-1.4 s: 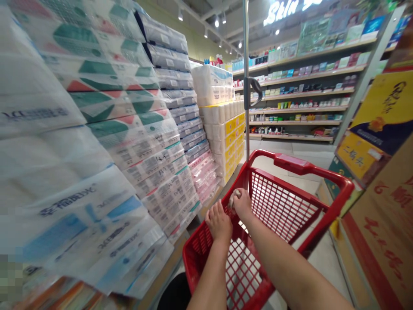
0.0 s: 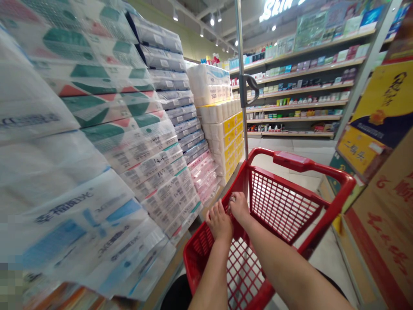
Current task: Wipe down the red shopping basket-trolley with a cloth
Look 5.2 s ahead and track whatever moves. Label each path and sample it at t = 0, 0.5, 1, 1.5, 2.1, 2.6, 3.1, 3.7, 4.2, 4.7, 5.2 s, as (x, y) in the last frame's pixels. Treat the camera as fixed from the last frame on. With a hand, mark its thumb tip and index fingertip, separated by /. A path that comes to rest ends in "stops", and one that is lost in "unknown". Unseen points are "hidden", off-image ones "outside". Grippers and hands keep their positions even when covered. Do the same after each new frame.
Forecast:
red shopping basket-trolley: (261, 234) (261, 234) (261, 234) (261, 235) (261, 234) (261, 234) (261, 235) (261, 235) (261, 237) (267, 232) (251, 235)
left hand: (222, 213)/(220, 200) (223, 213)/(220, 200) (223, 213)/(220, 200) (223, 213)/(220, 200) (223, 213)/(220, 201) (223, 213)/(220, 201) (223, 214)/(220, 200) (223, 214)/(220, 200) (224, 213)/(219, 200) (230, 222)/(229, 224) (220, 197)/(210, 187)
right hand: (233, 198)/(230, 196) (234, 197)/(230, 193) (233, 200)/(230, 196) (233, 198)/(230, 196) (233, 198)/(230, 195) (233, 196)/(230, 191) (234, 195)/(231, 190) (234, 195)/(231, 190) (232, 197)/(230, 187) (229, 209)/(225, 195) unknown

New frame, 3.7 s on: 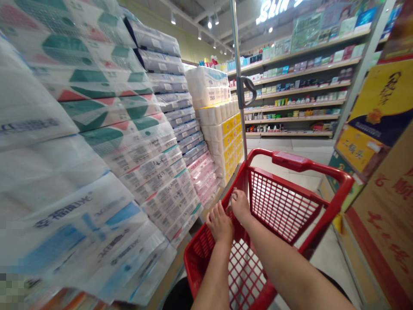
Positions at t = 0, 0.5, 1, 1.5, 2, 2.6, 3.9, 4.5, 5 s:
red shopping basket-trolley: (261, 236) (262, 238) (267, 233) (251, 236) (234, 240) (244, 250) (242, 243) (243, 233) (242, 216)
small greyish cloth: (234, 196) (233, 197) hidden hidden hidden (214, 257) (226, 288) (228, 284) (260, 248)
left hand: (223, 215)/(220, 202) (224, 214)/(219, 202) (230, 223)/(230, 226) (220, 198)/(210, 188) (210, 205)/(208, 194) (204, 217)/(206, 208) (213, 228)/(215, 219) (217, 221)/(219, 214) (235, 222)/(235, 222)
right hand: (233, 196)/(231, 191) (232, 198)/(230, 188) (229, 211)/(225, 196) unknown

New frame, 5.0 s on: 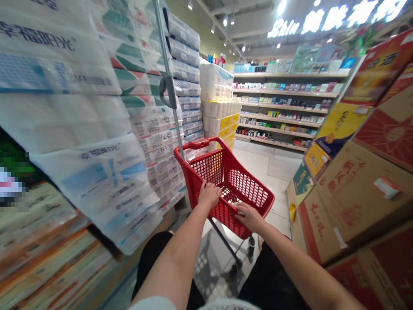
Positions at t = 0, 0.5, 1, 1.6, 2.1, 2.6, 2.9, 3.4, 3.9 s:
small greyish cloth: (235, 208) (264, 191) (245, 193) (237, 196) (243, 198) (239, 202) stops
left hand: (220, 190)/(220, 192) (233, 191)/(231, 193) (231, 193)/(232, 194) (230, 198)/(231, 197) (232, 198)/(233, 197) (232, 199)/(233, 200) (230, 206)/(235, 195) (227, 205)/(231, 196) (227, 206)/(231, 197)
right hand: (236, 215)/(230, 209) (261, 197)/(259, 184) (244, 200)/(240, 189) (240, 201)/(234, 193) (242, 202)/(237, 194) (242, 204)/(237, 196) (240, 207)/(234, 197) (242, 208)/(233, 200) (244, 208)/(237, 197)

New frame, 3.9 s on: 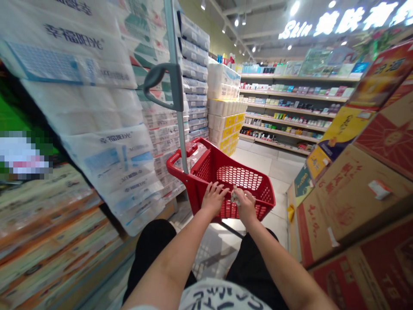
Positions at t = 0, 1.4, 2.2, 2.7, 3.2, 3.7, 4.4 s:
small greyish cloth: (235, 196) (231, 206) (230, 202) (229, 201) (231, 197) stops
right hand: (239, 200)/(234, 189) (235, 206)/(229, 204) (233, 204)/(228, 202) (234, 204)/(229, 201) (235, 197)/(227, 194) (233, 203)/(234, 182) (232, 200)/(228, 199)

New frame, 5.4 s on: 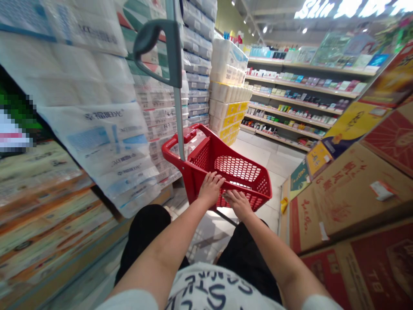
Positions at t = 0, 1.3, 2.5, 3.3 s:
right hand: (228, 201)/(223, 195) (237, 200)/(231, 197) stops

